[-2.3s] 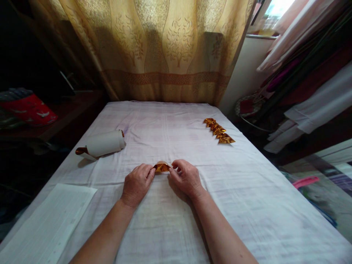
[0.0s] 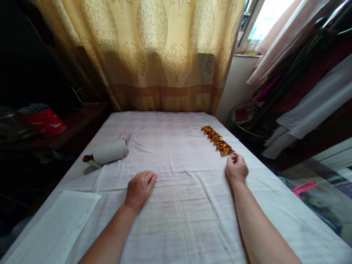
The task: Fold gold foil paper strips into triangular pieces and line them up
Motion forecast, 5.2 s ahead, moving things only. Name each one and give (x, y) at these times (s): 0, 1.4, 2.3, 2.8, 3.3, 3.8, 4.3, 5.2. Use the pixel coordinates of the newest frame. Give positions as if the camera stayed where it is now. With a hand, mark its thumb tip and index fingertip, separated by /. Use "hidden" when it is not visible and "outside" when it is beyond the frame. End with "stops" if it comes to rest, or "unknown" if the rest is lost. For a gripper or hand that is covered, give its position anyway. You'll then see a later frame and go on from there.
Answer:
gold foil sheet with white backing: (109, 151) (109, 154) (168, 184) (171, 195) (171, 194) (168, 194) (167, 196) (166, 197)
left hand: (155, 175)/(154, 180) (113, 154)/(113, 149) (163, 197)/(164, 183) (168, 218)/(166, 198) (169, 212)/(171, 201) (160, 192)/(161, 180) (160, 193)/(160, 183) (157, 191)/(156, 181)
right hand: (230, 158)/(231, 153) (199, 167)/(195, 165) (187, 180)/(184, 173) (189, 205)/(180, 191) (182, 205)/(180, 203) (178, 186)/(177, 187) (179, 187)/(176, 181) (178, 188)/(172, 179)

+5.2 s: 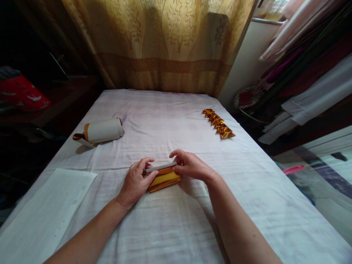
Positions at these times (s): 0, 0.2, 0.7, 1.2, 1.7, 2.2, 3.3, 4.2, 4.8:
left hand: (154, 170)/(153, 161) (155, 170)/(154, 163) (156, 169)/(155, 170) (156, 169)/(156, 170) (155, 171)/(161, 167) (166, 188)/(169, 175) (165, 183)/(168, 177) (170, 181)/(167, 178) (163, 183)/(166, 178)
right hand: (176, 169)/(169, 160) (175, 168)/(170, 163) (173, 167)/(170, 169) (175, 168)/(172, 172) (176, 165)/(174, 168) (175, 164)/(174, 167) (166, 180)/(170, 176) (184, 179)/(176, 176) (177, 179)/(176, 176)

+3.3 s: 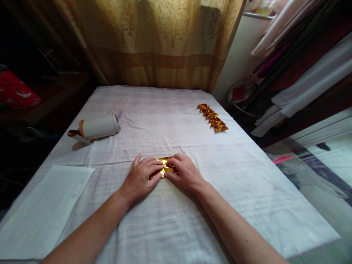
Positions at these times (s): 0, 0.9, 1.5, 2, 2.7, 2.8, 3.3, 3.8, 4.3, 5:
left hand: (162, 175)/(165, 169) (167, 173)/(164, 170) (160, 175)/(163, 170) (147, 179)/(163, 168) (156, 175)/(160, 176) (158, 179)/(164, 177) (162, 193)/(165, 180) (157, 191)/(162, 180) (156, 190)/(161, 180) (161, 177)/(165, 164)
right hand: (163, 172)/(167, 168) (181, 171)/(172, 168) (174, 170)/(173, 168) (176, 168)/(172, 166) (173, 193)/(170, 174) (173, 193)/(170, 173) (173, 192)/(170, 174) (169, 177)/(163, 167) (170, 170)/(169, 156) (172, 169)/(171, 156)

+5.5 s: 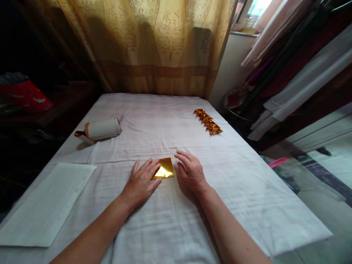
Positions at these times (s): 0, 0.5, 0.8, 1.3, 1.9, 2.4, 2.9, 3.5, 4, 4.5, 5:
left hand: (159, 178)/(161, 166) (158, 176)/(155, 178) (152, 171)/(151, 174) (149, 168)/(147, 174) (150, 167)/(145, 173) (150, 168)/(145, 173) (150, 168)/(144, 174) (150, 168)/(150, 169) (150, 167)/(149, 169) (167, 185)/(168, 169) (149, 186)/(154, 171)
right hand: (179, 165)/(172, 158) (167, 175)/(166, 176) (168, 170)/(169, 174) (170, 166)/(173, 172) (170, 166)/(173, 171) (170, 166)/(173, 171) (170, 166)/(173, 171) (168, 167)/(168, 168) (170, 169)/(168, 168) (172, 168)/(169, 167) (172, 168)/(168, 167)

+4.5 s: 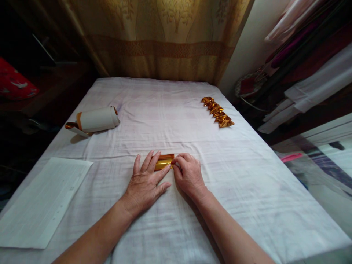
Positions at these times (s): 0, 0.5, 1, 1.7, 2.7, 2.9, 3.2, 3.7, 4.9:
left hand: (170, 183)/(171, 167) (150, 183)/(155, 168) (150, 184)/(154, 170) (148, 184)/(154, 170) (150, 188)/(153, 171) (148, 180)/(150, 170) (153, 167)/(149, 157) (153, 169)/(148, 171) (158, 174)/(159, 161)

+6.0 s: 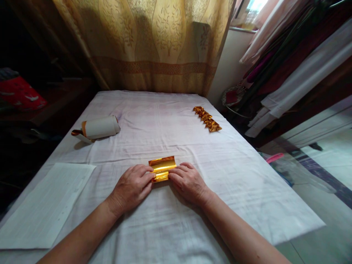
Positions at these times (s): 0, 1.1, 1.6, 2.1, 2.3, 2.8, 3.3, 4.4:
left hand: (152, 182)/(156, 178) (154, 176)/(158, 170) (166, 189)/(167, 175) (166, 192)/(167, 174) (166, 193)/(167, 174) (155, 197)/(159, 177) (159, 187)/(157, 180) (156, 178)/(154, 173)
right hand: (170, 177)/(168, 180) (172, 169)/(171, 164) (174, 168)/(171, 162) (171, 169)/(174, 165) (170, 170)/(174, 164) (176, 168)/(178, 166) (173, 168)/(177, 166) (173, 176)/(174, 164)

